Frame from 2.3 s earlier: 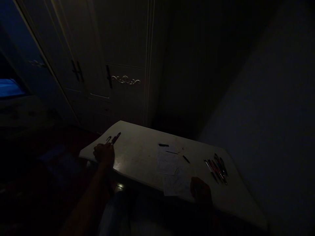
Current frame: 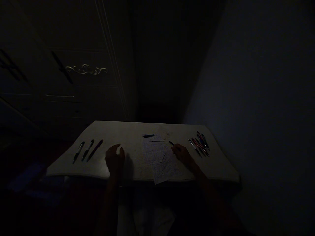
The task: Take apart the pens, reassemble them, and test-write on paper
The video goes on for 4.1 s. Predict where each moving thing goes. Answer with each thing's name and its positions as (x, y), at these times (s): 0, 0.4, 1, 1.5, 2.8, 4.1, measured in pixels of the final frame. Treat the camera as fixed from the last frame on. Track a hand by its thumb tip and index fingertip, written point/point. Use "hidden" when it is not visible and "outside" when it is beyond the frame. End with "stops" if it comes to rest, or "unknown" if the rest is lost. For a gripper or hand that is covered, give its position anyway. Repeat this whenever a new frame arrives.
left hand: (122, 149)/(121, 145) (150, 138)/(151, 136) (150, 139)/(150, 140) (144, 138)/(144, 137) (143, 142)/(143, 139) (143, 141)/(141, 138)
right hand: (172, 147)/(174, 152) (167, 135)/(169, 139) (167, 137)/(167, 140) (164, 141)/(163, 139) (164, 140)/(162, 141) (159, 140)/(158, 140)

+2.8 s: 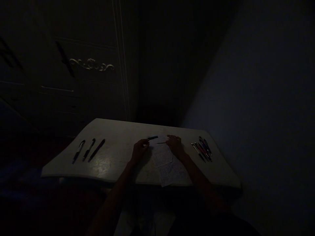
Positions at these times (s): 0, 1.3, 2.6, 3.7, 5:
thin ink refill: (163, 143) (159, 142) (156, 143) stops
right hand: (169, 143)/(166, 143) (166, 142)/(164, 143) (164, 143)/(163, 143) (171, 139)/(170, 138) (171, 140)/(169, 139)

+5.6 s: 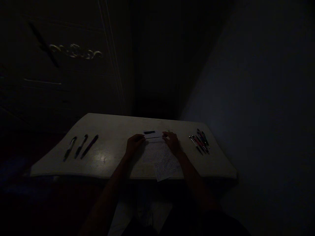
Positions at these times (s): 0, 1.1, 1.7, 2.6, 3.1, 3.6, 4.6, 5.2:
dark pen front section: hidden (161, 139) (173, 140) (165, 139) (164, 139) (165, 139) (164, 139) (162, 139)
right hand: (163, 137)/(162, 133) (159, 141)/(158, 136) (175, 133)/(174, 134) (166, 140)/(165, 139) (165, 140)/(164, 139) (166, 139)/(165, 139) (165, 140)/(165, 140) (162, 141)/(162, 140)

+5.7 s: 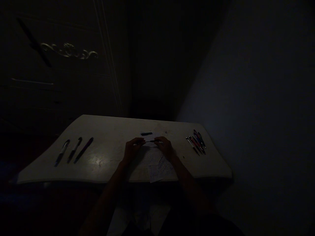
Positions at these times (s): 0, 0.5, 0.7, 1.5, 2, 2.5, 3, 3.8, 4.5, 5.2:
blue pen barrel with clip: (147, 134) (147, 134) (147, 134) (144, 134) (145, 136) (147, 138) stops
thin ink refill: (149, 142) (150, 140) (155, 137) (160, 134) (157, 137) (155, 138) hidden hidden hidden hidden
dark pen front section: (155, 141) (157, 140) (161, 137) (166, 135) (163, 138) (161, 138) stops
left hand: (145, 142)/(144, 141) (146, 143)/(143, 134) (142, 139)/(140, 133) (139, 136)/(139, 133) (141, 138)/(141, 135) (144, 140)/(144, 137) (144, 140)/(145, 138) (146, 140)/(146, 138) (147, 141)/(147, 139) (148, 141)/(146, 132)
right hand: (155, 142)/(154, 140) (157, 141)/(157, 138) (161, 139)/(161, 136) (166, 136)/(166, 134) (164, 139)/(164, 136) (162, 140)/(161, 137) stops

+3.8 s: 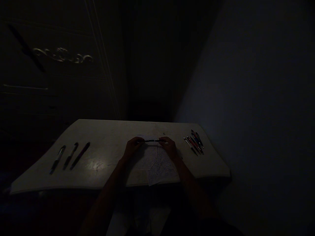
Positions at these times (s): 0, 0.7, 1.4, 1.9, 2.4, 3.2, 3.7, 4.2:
left hand: (144, 143)/(144, 141) (144, 143)/(144, 142) (146, 144)/(144, 135) (146, 143)/(146, 142) (143, 140)/(143, 138) (144, 141)/(144, 142) (145, 143)/(143, 137) (144, 143)/(144, 140)

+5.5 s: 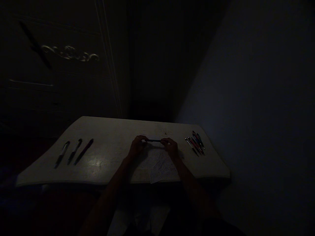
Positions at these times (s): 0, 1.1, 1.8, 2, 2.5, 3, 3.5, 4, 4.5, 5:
dark pen front section: (159, 141) (159, 141) (159, 141) (159, 141) (160, 141) (160, 142) (159, 141) (159, 142) (158, 138) (155, 136)
left hand: (147, 143)/(147, 140) (146, 139)/(147, 140) (146, 138)/(147, 139) (147, 141)/(147, 140) (146, 139)/(146, 137) (147, 141)/(147, 140) (146, 139)/(147, 140) (146, 142)/(147, 141) (144, 139)/(144, 139) (142, 138)/(142, 137)
right hand: (161, 141)/(161, 141) (161, 142)/(161, 141) (161, 141)/(162, 141) (161, 141)/(162, 141) (161, 141)/(162, 138) (161, 142)/(163, 138) (161, 142)/(163, 138) (160, 143)/(163, 139) (167, 135)/(167, 132) (166, 135)/(164, 133)

